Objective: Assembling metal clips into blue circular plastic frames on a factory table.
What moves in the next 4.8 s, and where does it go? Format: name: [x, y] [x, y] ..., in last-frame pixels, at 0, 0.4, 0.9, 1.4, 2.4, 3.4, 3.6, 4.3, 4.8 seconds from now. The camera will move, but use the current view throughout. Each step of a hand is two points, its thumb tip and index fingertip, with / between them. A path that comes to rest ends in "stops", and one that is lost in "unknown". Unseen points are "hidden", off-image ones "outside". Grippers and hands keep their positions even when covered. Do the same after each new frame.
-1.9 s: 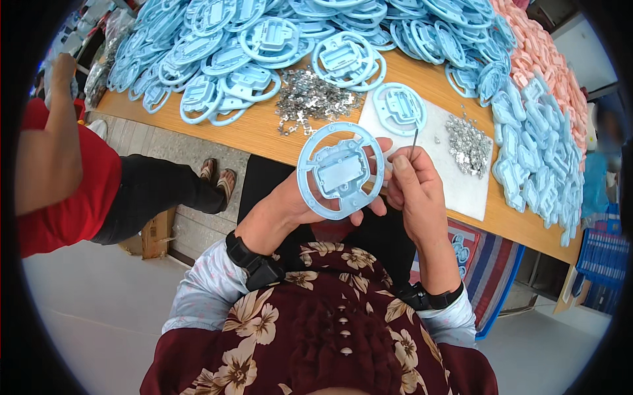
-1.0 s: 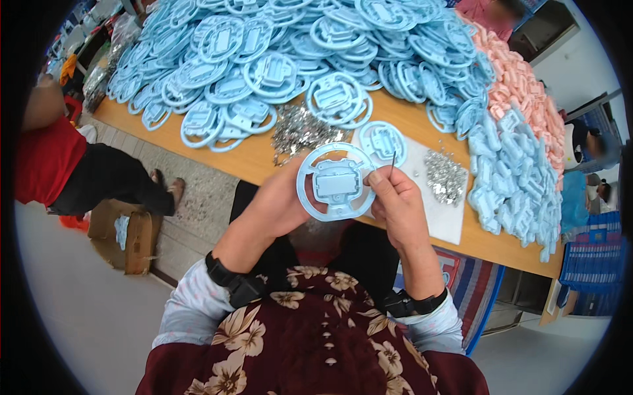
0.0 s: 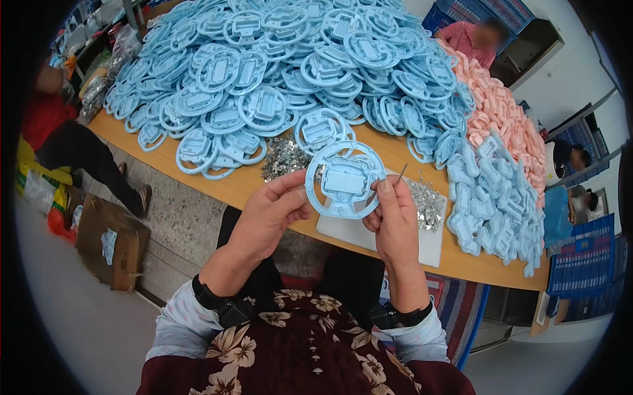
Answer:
blue circular plastic frame: [345, 181] [333, 199] [313, 185] [340, 207] [332, 245] [285, 253] [286, 253] [287, 256] [302, 252]
thin metal screwdriver tool: [401, 176] [387, 188] [389, 193] [391, 197] [419, 223] [318, 200] [304, 203] [341, 214] [348, 223]
small metal clip: hidden hidden hidden hidden hidden [291, 200] [291, 200] [304, 213] [324, 215]
left hand: [301, 190]/[308, 174] [306, 183]/[330, 182] [308, 182]/[317, 171] [327, 191]/[342, 187] [329, 231]/[333, 235] [288, 219]/[295, 228] [289, 219]/[295, 229] [297, 213]/[301, 218] [311, 214]/[316, 222]
right hand: [385, 182]/[374, 189] [377, 194]/[364, 202] [361, 197]/[359, 182] [371, 207]/[365, 203] [426, 225]/[419, 224] [311, 203]/[314, 200] [304, 206]/[306, 200] [319, 215]/[319, 208] [337, 220]/[335, 218]

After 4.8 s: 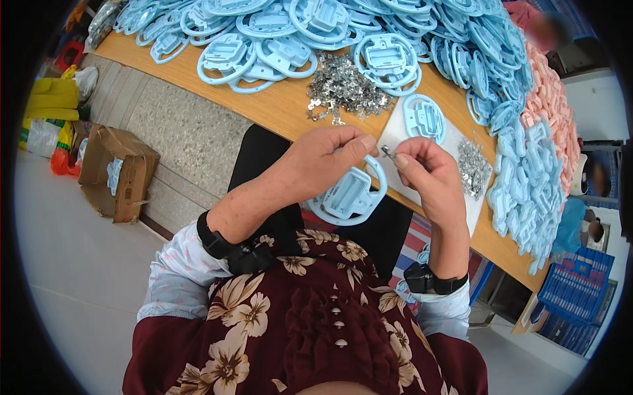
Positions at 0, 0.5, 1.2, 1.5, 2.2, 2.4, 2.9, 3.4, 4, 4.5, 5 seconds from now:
blue circular plastic frame: [347, 191] [363, 183] [364, 179] stops
thin metal screwdriver tool: [409, 166] [413, 177] [392, 170] [386, 167] [387, 160] [384, 159] [388, 167] [387, 167] [385, 164] stops
small metal clip: [385, 150] [390, 169] [384, 169] hidden hidden hidden hidden hidden hidden hidden hidden
left hand: [369, 147]/[369, 157] [384, 142]/[374, 149] [377, 160]/[379, 146] [375, 167]/[380, 147] [372, 146]/[380, 144] stops
right hand: [399, 160]/[394, 156] [394, 175]/[396, 167] [398, 172]/[401, 167] [393, 173]/[396, 165] [402, 190]/[393, 164] [406, 189]/[392, 164] [403, 177]/[395, 168] [400, 180]/[393, 176] [405, 184]/[399, 170] [402, 180]/[398, 173] [404, 183]/[395, 168]

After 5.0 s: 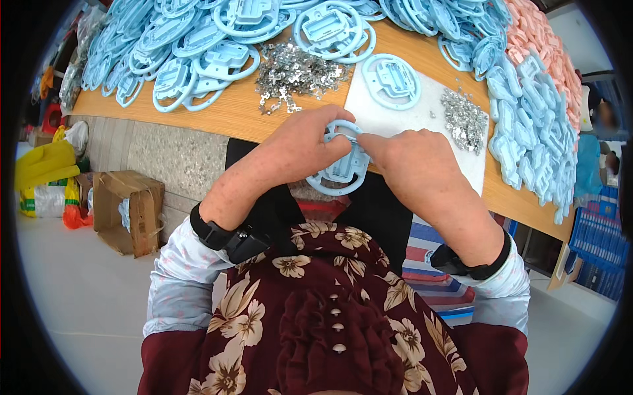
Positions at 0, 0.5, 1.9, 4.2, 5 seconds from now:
blue circular plastic frame: [339, 160] [364, 159] [334, 144] [397, 216] [390, 202]
thin metal screwdriver tool: [353, 140] [416, 111] [365, 137] [422, 180] [417, 171]
left hand: [341, 141]/[349, 123] [344, 132]/[366, 117] [342, 127]/[368, 109] [416, 160]/[416, 148] [414, 165]/[415, 158]
right hand: [381, 157]/[368, 142] [407, 122]/[385, 135] [373, 154]/[376, 143] [420, 189]/[411, 179] [414, 180]/[410, 170]

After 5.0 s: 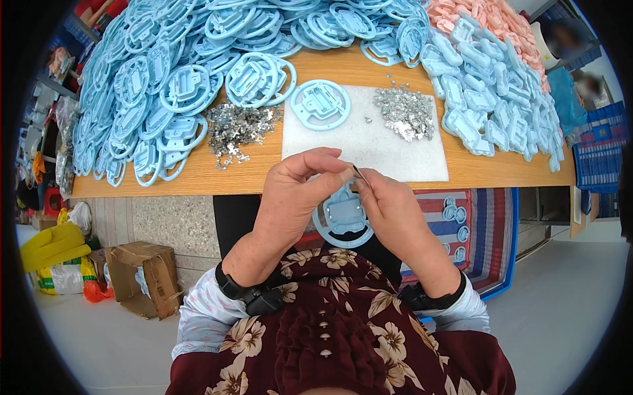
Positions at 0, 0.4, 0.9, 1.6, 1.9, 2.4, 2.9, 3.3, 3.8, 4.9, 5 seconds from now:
blue circular plastic frame: [344, 212] [349, 209] [352, 204] [356, 216] [357, 218] [352, 219] [355, 219] [378, 203] [400, 204] hidden hidden
thin metal screwdriver tool: [361, 176] [367, 175] [368, 170] [380, 179] [380, 181] [374, 181] [381, 179] [425, 167] [448, 177] hidden hidden
left hand: [344, 173]/[344, 166] [340, 168]/[339, 159] [346, 175]/[344, 167] [334, 163]/[333, 154] [329, 161]/[333, 152] [330, 165]/[335, 152] [313, 146]/[333, 146] [328, 164]/[338, 152] [374, 193]/[382, 183] [279, 145]/[281, 149] [288, 134]/[290, 137]
right hand: [359, 185]/[355, 177] [367, 183]/[364, 174] [368, 180]/[365, 173] [374, 185]/[366, 183] [373, 189]/[366, 185] [368, 189]/[360, 185] [371, 188]/[362, 185] [405, 174]/[387, 170] [433, 186]/[416, 179] [448, 27]/[428, 59] [430, 18]/[420, 49]

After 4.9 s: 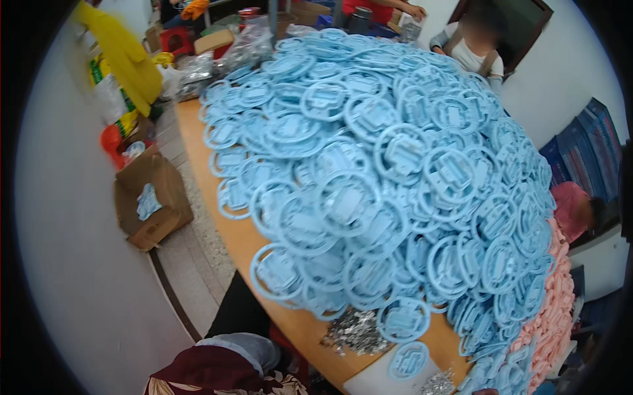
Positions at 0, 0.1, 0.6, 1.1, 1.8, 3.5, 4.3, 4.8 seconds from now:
left hand: [350, 296]/[346, 295] [363, 298]/[360, 297] [359, 299]/[363, 295] [291, 340]/[305, 334] [269, 310]/[279, 304] [323, 389]/[327, 384] outside/[400, 393] [451, 352]/[452, 349]
right hand: outside/[475, 392] [499, 385]/[479, 385] outside/[456, 393] outside outside [418, 379]/[423, 377] [450, 359]/[455, 357] [457, 375]/[461, 372]

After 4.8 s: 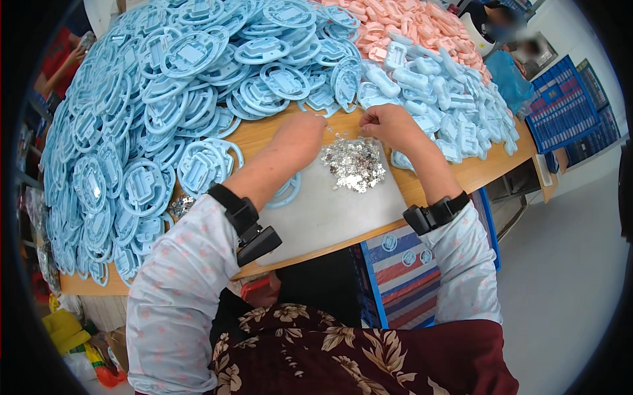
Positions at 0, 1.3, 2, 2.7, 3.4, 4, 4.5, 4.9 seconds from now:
small bunch of metal clips: [339, 135] [339, 135] [338, 133] [335, 135] [335, 134] [331, 134] [332, 128] [324, 132]
left hand: [318, 130]/[321, 127] [326, 135]/[322, 123] [334, 141]/[322, 130] [328, 131]/[320, 133] [331, 137]/[324, 130] [323, 132]/[313, 129] [323, 131]/[313, 124] [325, 137]/[316, 129]
right hand: [364, 132]/[365, 126] [364, 135]/[366, 130] [344, 137]/[346, 127] [341, 134]/[342, 128] [342, 138]/[343, 130] [355, 145]/[356, 143] [339, 135]/[341, 125] [334, 136]/[334, 131]

